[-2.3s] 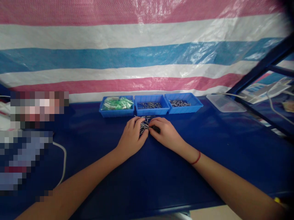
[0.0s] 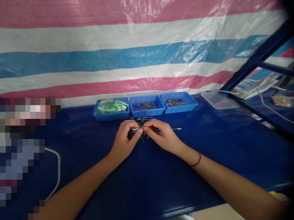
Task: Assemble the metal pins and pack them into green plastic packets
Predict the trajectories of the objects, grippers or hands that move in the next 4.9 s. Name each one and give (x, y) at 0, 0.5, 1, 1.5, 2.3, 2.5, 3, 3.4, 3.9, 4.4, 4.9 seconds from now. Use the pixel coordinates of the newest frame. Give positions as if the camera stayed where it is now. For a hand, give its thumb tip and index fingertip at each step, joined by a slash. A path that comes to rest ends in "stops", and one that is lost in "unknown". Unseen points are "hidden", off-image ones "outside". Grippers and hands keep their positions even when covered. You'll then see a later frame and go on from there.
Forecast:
metal pin: (138, 128) (176, 102) hidden hidden hidden hidden hidden hidden hidden hidden hidden
metal pin: hidden hidden hidden hidden (143, 130) (142, 130) (144, 130) (169, 103) hidden hidden hidden
left hand: (139, 131)/(138, 129) (134, 127)/(135, 123) (135, 128)/(137, 124) (137, 129)/(139, 126) (142, 133)/(141, 135) (142, 134)/(142, 135) (139, 132)/(139, 132) (139, 132)/(139, 126) (140, 132)/(141, 127) (140, 133)/(142, 127) (140, 131)/(137, 129)
right hand: (145, 129)/(144, 131) (180, 99)/(176, 102) (160, 124)/(156, 123) (167, 123)/(162, 122) (144, 135)/(142, 134) (143, 138)/(141, 137) (146, 133)/(146, 132) (172, 101)/(170, 106) (165, 115)/(164, 112) (156, 126)/(154, 126) (145, 132)/(142, 132)

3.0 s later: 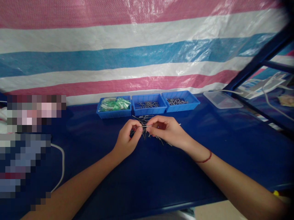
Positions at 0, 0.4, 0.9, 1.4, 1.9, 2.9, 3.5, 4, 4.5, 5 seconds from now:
metal pin: (146, 126) (171, 101) hidden hidden hidden hidden hidden hidden hidden hidden
metal pin: (180, 125) (180, 125) (180, 125) (180, 125) (180, 125) (180, 125) (180, 125) (180, 125) (177, 124) (150, 128)
left hand: (141, 129)/(141, 129) (141, 129)/(141, 123) (142, 129)/(143, 124) (142, 130)/(144, 125) (142, 128)/(139, 126) (142, 128)/(143, 127) (142, 127)/(144, 126) (141, 127)/(142, 122) (142, 127)/(143, 123) (145, 130)/(146, 125)
right hand: (147, 130)/(148, 128) (174, 100)/(172, 104) (167, 113)/(166, 110) (158, 124)/(156, 124) (147, 129)/(143, 129) (149, 127)/(147, 129) (149, 124)/(150, 128) (189, 96)/(184, 97) (182, 126)/(179, 124) (154, 132)/(154, 133)

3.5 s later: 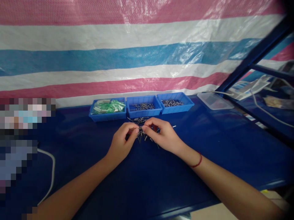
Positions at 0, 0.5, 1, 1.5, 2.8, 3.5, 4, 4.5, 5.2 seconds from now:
metal pin: (174, 126) (174, 126) (172, 127) (145, 132) (140, 129) hidden hidden hidden hidden
left hand: (137, 131)/(139, 130) (135, 130)/(136, 125) (137, 131)/(138, 126) (140, 134)/(141, 129) (138, 131)/(139, 130) (134, 130)/(137, 127) (135, 131)/(139, 128) (140, 135)/(142, 130) (144, 137)/(143, 135)
right hand: (144, 128)/(145, 132) (183, 99)/(178, 99) (177, 128)/(174, 126) (149, 136)/(149, 137) (145, 130)/(143, 128) (184, 99)/(185, 95) (156, 141)/(155, 134) (147, 133)/(146, 136) (144, 133)/(142, 133)

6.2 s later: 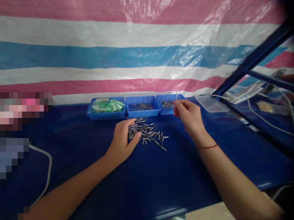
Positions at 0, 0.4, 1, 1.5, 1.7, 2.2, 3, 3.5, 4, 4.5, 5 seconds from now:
metal pin: hidden hidden hidden hidden hidden hidden (165, 150) (165, 150) (165, 150) (165, 150) (176, 181)
left hand: (137, 134)/(136, 121) (138, 135)/(138, 123) (141, 138)/(142, 130) (143, 139)/(143, 135) (142, 138)/(143, 136) (141, 138)/(142, 136) (137, 136)/(135, 122) (137, 136)/(138, 123) (138, 136)/(142, 130) (140, 137)/(144, 136) (171, 187)/(177, 178)
right hand: (174, 102)/(172, 106) (158, 129)/(158, 127) (150, 136)/(148, 139) (147, 134)/(148, 136) (145, 135)/(146, 137) (146, 135)/(146, 136) (179, 100)/(176, 102) (164, 131)/(163, 130) (158, 142)/(157, 144) (156, 146)/(155, 148) (153, 135)/(154, 138)

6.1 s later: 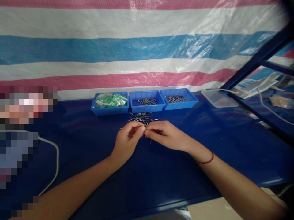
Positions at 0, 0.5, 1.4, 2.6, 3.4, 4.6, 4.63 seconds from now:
metal pin: hidden hidden hidden (150, 136) (148, 129) (171, 98) (177, 96)
left hand: (144, 129)/(144, 127) (143, 129)/(145, 127) (139, 127)/(137, 118) (147, 137)/(147, 139) (145, 133)/(146, 133) (148, 137)/(151, 133) (151, 142)/(156, 139)
right hand: (145, 133)/(148, 139) (149, 132)/(146, 135) (181, 94)/(176, 98) (155, 139)/(156, 139) (150, 134)/(152, 135) (174, 97)/(175, 105) (178, 95)/(179, 103)

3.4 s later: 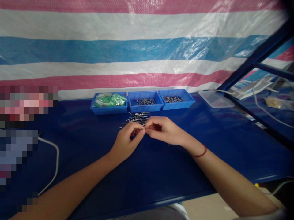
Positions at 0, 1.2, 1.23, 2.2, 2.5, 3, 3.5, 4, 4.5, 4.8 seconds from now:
metal pin: (145, 128) (168, 98) (174, 97) hidden hidden hidden hidden hidden hidden hidden
metal pin: hidden (174, 156) (174, 156) (172, 135) (165, 129) hidden hidden hidden hidden hidden
left hand: (143, 132)/(144, 132) (146, 136)/(149, 132) (149, 140)/(153, 137) (172, 161)/(180, 151) (166, 141)/(170, 139) (154, 135)/(157, 134) (127, 118)/(129, 117) (129, 118)/(131, 118) (134, 123)/(135, 121) (135, 124)/(138, 123)
right hand: (147, 133)/(150, 134) (171, 97)/(172, 105) (175, 95)/(176, 103) (166, 106)/(164, 109) (165, 107)/(163, 110) (156, 123)/(150, 125) (131, 160)/(126, 153) (130, 150)/(133, 146) (140, 132)/(137, 130) (140, 130)/(137, 133)

